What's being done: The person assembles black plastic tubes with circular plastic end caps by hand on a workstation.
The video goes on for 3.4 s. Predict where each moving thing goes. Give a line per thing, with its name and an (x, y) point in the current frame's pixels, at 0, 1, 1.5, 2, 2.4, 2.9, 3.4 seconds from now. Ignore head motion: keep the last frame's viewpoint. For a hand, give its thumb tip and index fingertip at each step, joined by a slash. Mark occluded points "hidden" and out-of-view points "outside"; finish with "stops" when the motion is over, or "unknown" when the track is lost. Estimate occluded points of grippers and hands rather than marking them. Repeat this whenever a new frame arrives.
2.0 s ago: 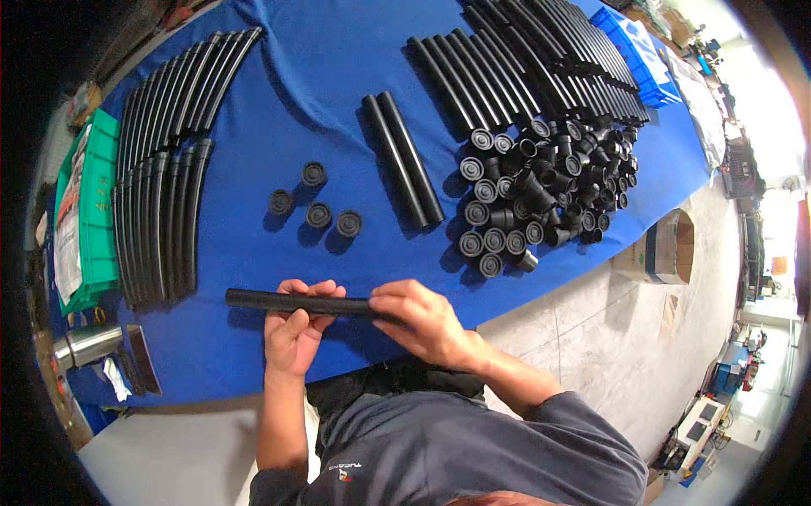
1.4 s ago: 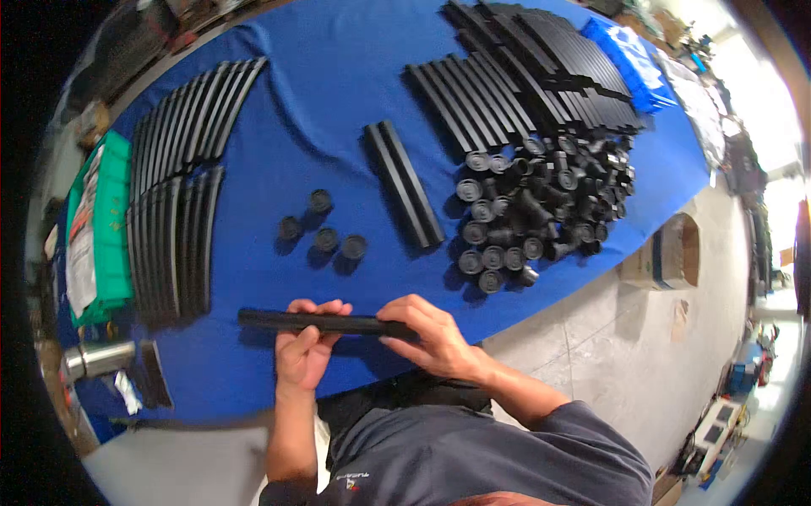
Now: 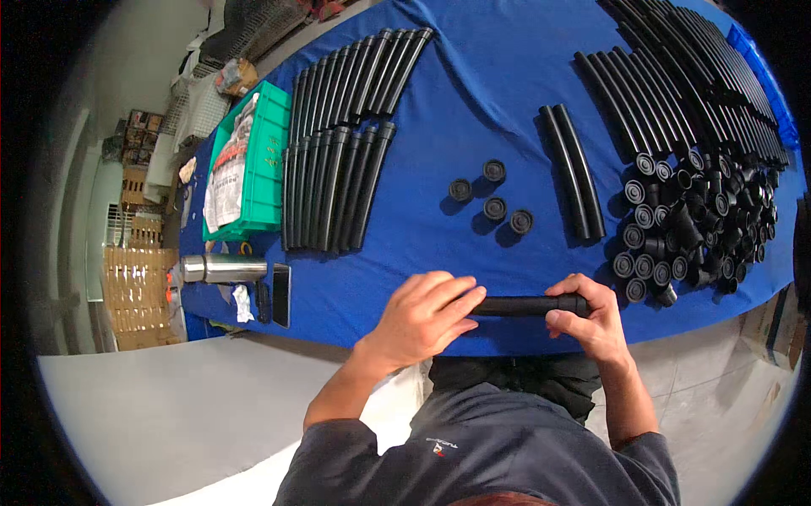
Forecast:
black plastic tube with end cap: (501, 306) (421, 54) (424, 56) (424, 62) stops
left hand: (465, 323)/(475, 288) (423, 65)/(411, 57) (424, 69)/(410, 62) (394, 79)/(382, 71) (397, 235)/(386, 222) (249, 284)/(226, 293) (232, 247)/(213, 263)
right hand: (549, 314)/(550, 295) (539, 312)/(544, 287) (543, 309)/(547, 286) (542, 303)/(547, 283) (559, 292)/(560, 275) (563, 283)/(564, 270) (566, 282)/(567, 269)

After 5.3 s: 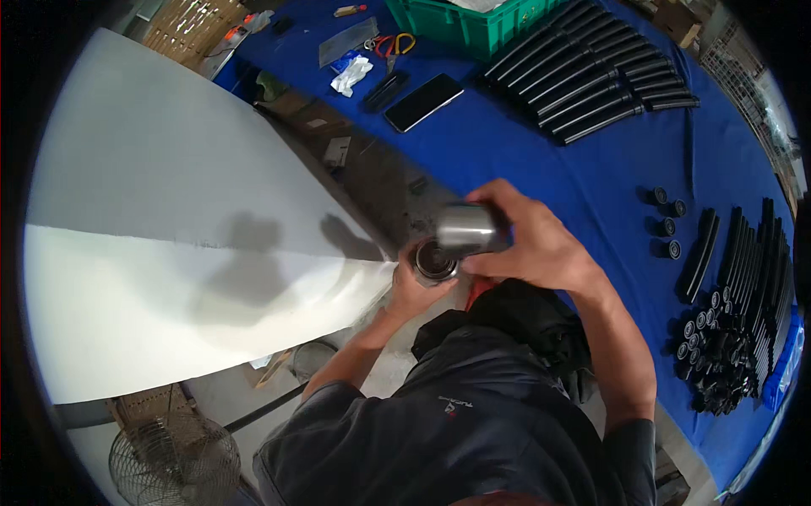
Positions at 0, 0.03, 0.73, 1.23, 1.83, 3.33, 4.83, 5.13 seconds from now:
stainless steel thermos: (435, 262) (431, 261) (394, 246) (382, 237) (379, 234) (332, 176) (386, 35) (461, 30)
steel thermos lid cup: (469, 228) (479, 228) (473, 265) (467, 268) (463, 268) (489, 158) (543, 153) (543, 153)
left hand: (454, 281)/(420, 238) (450, 279)/(418, 236) (396, 270)/(407, 226) (384, 263)/(412, 226) (382, 259)/(414, 226) (345, 190)/(306, 152) (392, 20)/(351, 15) (466, 29)/(448, 9)
right hand: (472, 260)/(474, 206) (478, 263)/(481, 207) (459, 286)/(466, 242) (455, 290)/(460, 244) (451, 290)/(456, 246) (478, 189)/(490, 144) (605, 292)/(631, 266) (610, 305)/(620, 293)

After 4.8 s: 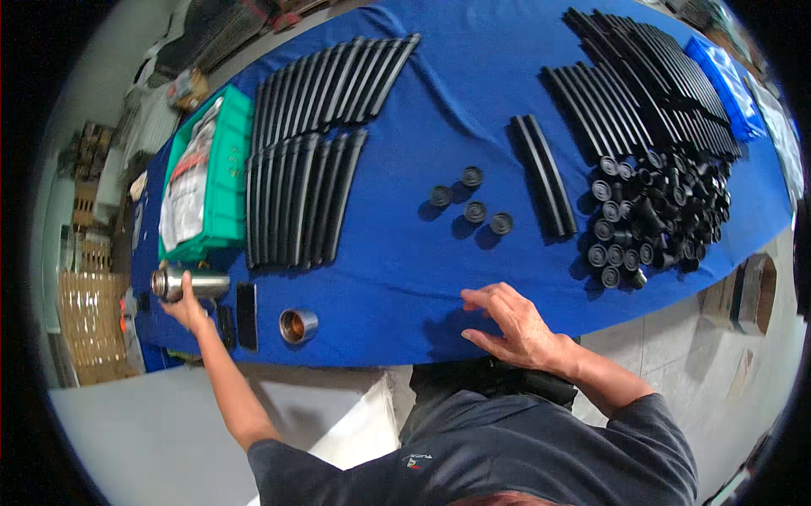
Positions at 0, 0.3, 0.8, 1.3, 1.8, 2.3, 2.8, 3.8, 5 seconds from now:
black plastic tube: (540, 176) (540, 176) (540, 176) (525, 180) (540, 160) (426, 250) (442, 288) (451, 294) (455, 318)
round black end cap: (502, 224) (502, 224) (502, 224) (502, 224) (502, 224) (502, 224) (514, 235) (531, 238) (531, 238)
left hand: (184, 272)/(166, 286) (203, 270)/(184, 267) (513, 188)/(535, 175) (520, 200)/(531, 193) (538, 174)/(546, 165) (442, 267)/(425, 227) (454, 297)/(441, 273) (462, 306)/(475, 271) (431, 343)/(432, 318)
right hand: (470, 333)/(468, 294) (494, 326)/(495, 305) (497, 320)/(497, 304) (495, 323)/(497, 305) (505, 314)/(505, 302) (515, 287)/(521, 269) (508, 249)/(513, 209) (531, 263)/(540, 214) (471, 330)/(468, 303)

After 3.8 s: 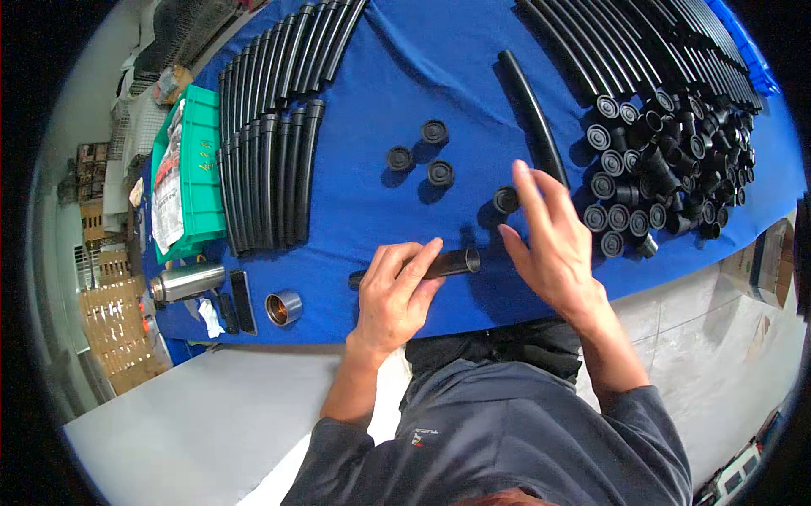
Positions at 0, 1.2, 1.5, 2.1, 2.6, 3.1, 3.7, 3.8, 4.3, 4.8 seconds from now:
black plastic tube: (418, 268) (428, 293) (431, 295) (415, 261) (399, 277) (426, 309) (432, 315) (437, 316) (400, 263) (381, 238)
left hand: (436, 278)/(442, 242) (407, 319)/(409, 291) (408, 321)/(407, 290) (365, 267)/(354, 254) (413, 296)/(386, 265) (418, 332)/(413, 305) (424, 342)/(418, 311) (425, 341)/(422, 311) (408, 297)/(398, 280) (403, 238)/(410, 217)
right hand: (512, 227)/(515, 169) (441, 308)/(440, 277) (441, 306)/(449, 284) (455, 284)/(441, 256) (454, 312)/(445, 255) (449, 327)/(436, 295) (447, 333)/(443, 303) (446, 335)/(444, 305) (458, 284)/(456, 268) (509, 216)/(493, 178)

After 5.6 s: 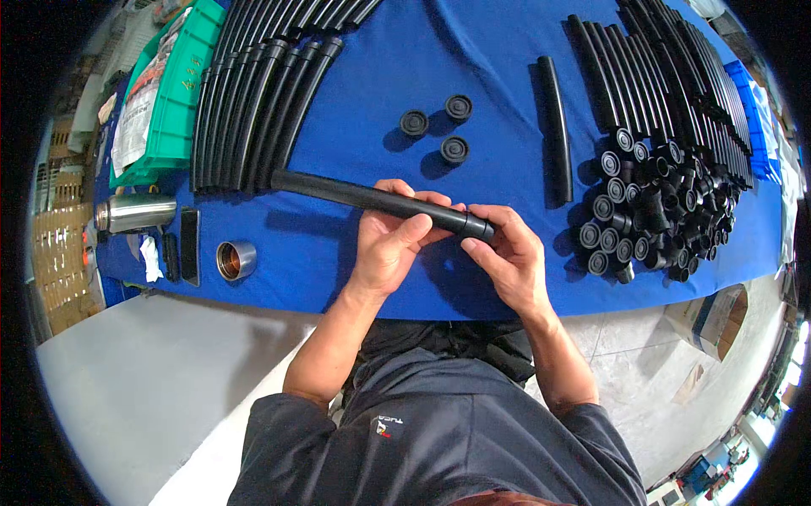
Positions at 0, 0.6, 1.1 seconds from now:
black plastic tube: (378, 201) (379, 198) (399, 206)
round black end cap: (479, 229) (482, 235) (494, 237)
left hand: (424, 218)/(411, 190) (434, 220)/(418, 190) (396, 209)/(393, 172)
right hand: (465, 243)/(474, 209) (466, 247)/(472, 214) (479, 254)/(483, 218)

